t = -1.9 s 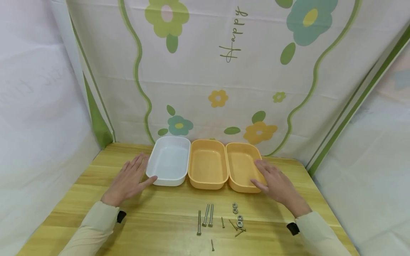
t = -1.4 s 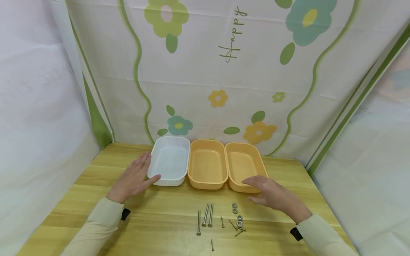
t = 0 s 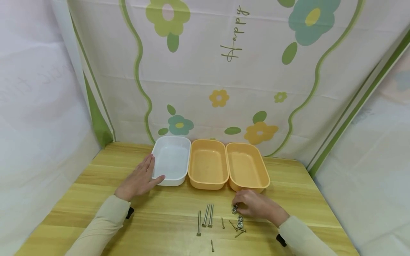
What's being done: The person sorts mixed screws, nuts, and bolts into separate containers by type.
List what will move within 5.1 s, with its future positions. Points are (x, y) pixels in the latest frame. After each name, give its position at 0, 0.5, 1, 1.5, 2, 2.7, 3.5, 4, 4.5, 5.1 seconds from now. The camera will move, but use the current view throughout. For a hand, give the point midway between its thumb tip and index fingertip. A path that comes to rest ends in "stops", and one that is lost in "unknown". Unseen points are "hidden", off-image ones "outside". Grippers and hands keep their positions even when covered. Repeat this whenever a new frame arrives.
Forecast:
small silver hex nut: (236, 207) (237, 207) (233, 197) (215, 187) (196, 175) (183, 163) (166, 167) stops
right hand: (235, 211) (238, 212) (234, 202) (216, 190) (198, 178) (182, 165) (183, 156) (203, 162) (225, 180) (238, 210)

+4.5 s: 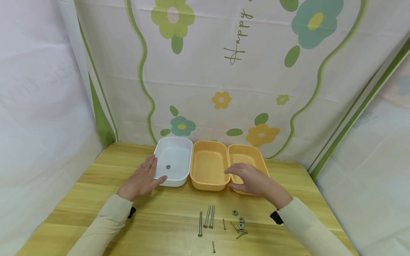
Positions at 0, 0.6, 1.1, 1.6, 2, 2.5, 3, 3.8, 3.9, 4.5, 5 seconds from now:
small silver hex nut: (242, 220) (242, 220) (242, 220) (242, 220) (242, 220) (244, 212) (235, 197) (213, 177) (209, 174) (193, 165) (187, 161)
right hand: (227, 181) (240, 211) (241, 223) (241, 226) (243, 226) (244, 217) (237, 201) (214, 180) (210, 177) (193, 168) (186, 163)

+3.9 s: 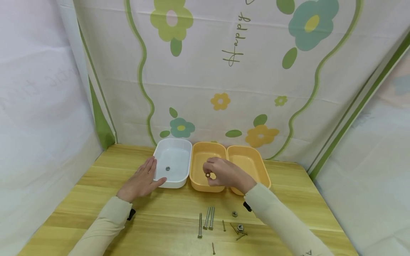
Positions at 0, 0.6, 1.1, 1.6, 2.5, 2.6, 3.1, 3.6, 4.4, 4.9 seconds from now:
small silver hex nut: (208, 175) (193, 166) (186, 162) (173, 163) stops
right hand: (209, 178) (193, 169) (185, 164) (188, 159) (219, 179) (222, 183) (232, 203) (239, 218) (241, 231) (241, 231)

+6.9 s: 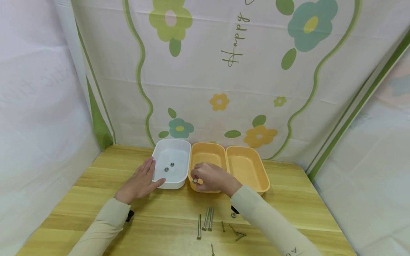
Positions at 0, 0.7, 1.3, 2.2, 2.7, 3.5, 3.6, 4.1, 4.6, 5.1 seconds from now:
large silver hex nut: (195, 181) (183, 168) (180, 175) stops
small silver hex nut: (233, 215) (233, 215) (233, 215) (233, 215) (233, 215) (233, 215) (233, 214) (235, 214) (234, 208) (228, 197)
right hand: (196, 184) (183, 171) (184, 161) (212, 176) (222, 199) (233, 216) (233, 218) (234, 220) (234, 213) (228, 202)

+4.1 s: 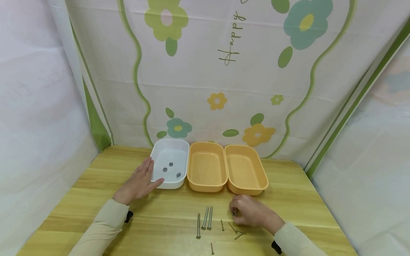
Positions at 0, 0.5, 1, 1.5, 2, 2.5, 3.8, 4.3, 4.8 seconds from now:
small silver hex nut: (234, 213) (233, 207) (226, 196) (217, 184) (205, 176) (189, 171) (172, 170) stops
right hand: (233, 218) (233, 212) (227, 201) (217, 188) (204, 179) (187, 174) (200, 168) (222, 199) (235, 225)

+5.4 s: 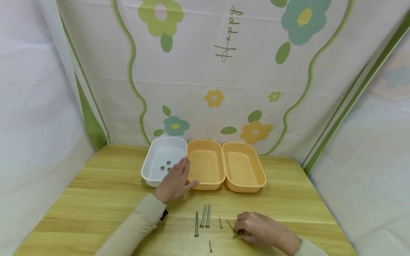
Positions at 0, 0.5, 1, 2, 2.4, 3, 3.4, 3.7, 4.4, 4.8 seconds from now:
thin brass screw: (238, 235) (236, 232) (233, 230) (230, 198) (222, 182) (213, 163) (195, 169) stops
right hand: (238, 239) (238, 237) (237, 232) (234, 201) (226, 185) (217, 166) (210, 155) (212, 154) (221, 168) (231, 185)

